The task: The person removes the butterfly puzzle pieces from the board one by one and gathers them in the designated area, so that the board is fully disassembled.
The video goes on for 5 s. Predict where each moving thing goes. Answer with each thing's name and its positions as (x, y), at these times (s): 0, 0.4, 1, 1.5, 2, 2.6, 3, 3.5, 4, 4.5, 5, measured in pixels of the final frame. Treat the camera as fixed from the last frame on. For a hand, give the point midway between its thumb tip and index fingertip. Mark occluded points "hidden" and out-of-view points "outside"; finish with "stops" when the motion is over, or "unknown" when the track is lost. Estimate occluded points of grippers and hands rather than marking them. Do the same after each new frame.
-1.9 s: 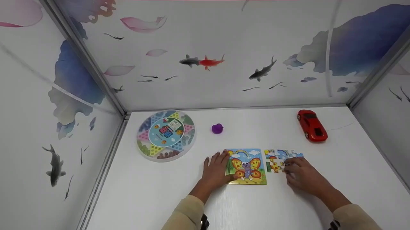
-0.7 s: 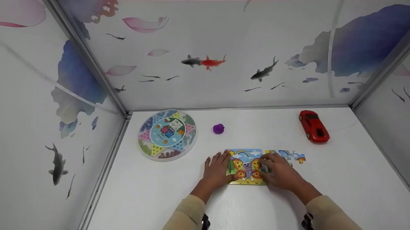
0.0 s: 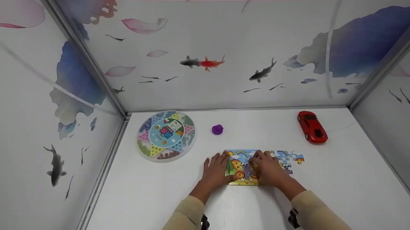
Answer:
yellow wing edge puzzle piece: (256, 166) (255, 166) (254, 166) (255, 167) (263, 166) (285, 165) (297, 167) (299, 168) stops
right hand: (255, 171) (255, 171) (254, 170) (253, 169) (264, 163) (285, 167) (296, 170) (300, 172) (300, 173) (295, 171) (264, 167)

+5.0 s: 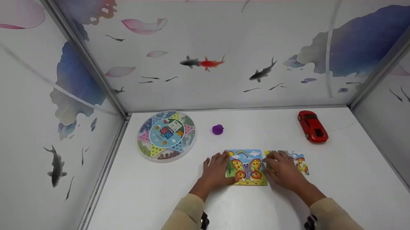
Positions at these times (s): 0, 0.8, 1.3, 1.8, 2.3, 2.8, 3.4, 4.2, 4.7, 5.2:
green corner puzzle piece: (233, 179) (231, 178) (231, 178) (230, 178) (230, 178) (230, 177) (230, 175) (260, 177) (273, 183) (274, 183)
right hand: (264, 166) (234, 176) (234, 176) (233, 175) (231, 174) (231, 175) (232, 178) (261, 179) (274, 187) (276, 188)

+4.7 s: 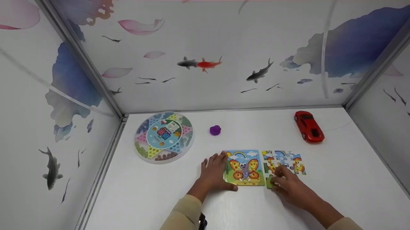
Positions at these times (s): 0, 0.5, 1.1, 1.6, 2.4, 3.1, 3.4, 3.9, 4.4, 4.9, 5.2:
right hand: (272, 187) (273, 188) (269, 186) (248, 176) (243, 177) stops

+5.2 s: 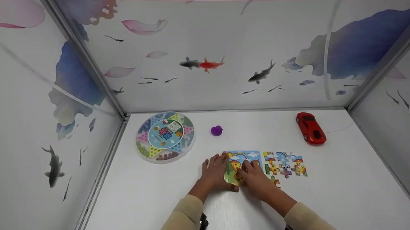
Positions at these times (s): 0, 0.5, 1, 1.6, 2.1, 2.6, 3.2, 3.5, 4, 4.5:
butterfly tail puzzle piece: (241, 180) (241, 180) (245, 179) (263, 180) (277, 181) (287, 184) stops
right hand: (242, 177) (244, 179) (246, 176) (265, 181) (279, 185) (286, 188) stops

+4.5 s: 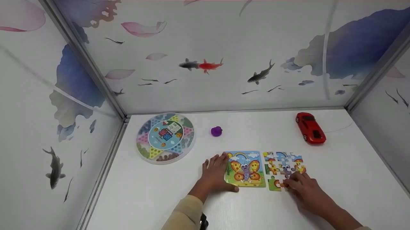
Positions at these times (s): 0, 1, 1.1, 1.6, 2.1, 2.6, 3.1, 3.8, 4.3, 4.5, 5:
right hand: (287, 189) (253, 177) (251, 176) (250, 177) (251, 177) (251, 177) (252, 176) (251, 175) (251, 175) (251, 176) (253, 178)

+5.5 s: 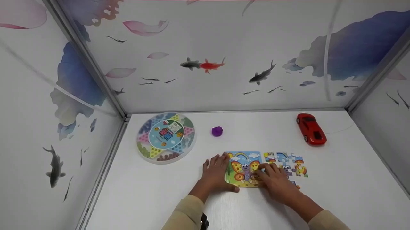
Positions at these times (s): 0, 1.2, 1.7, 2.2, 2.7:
orange wing corner puzzle piece: (259, 180) (303, 185) stops
right hand: (258, 178) (302, 188) (303, 189) stops

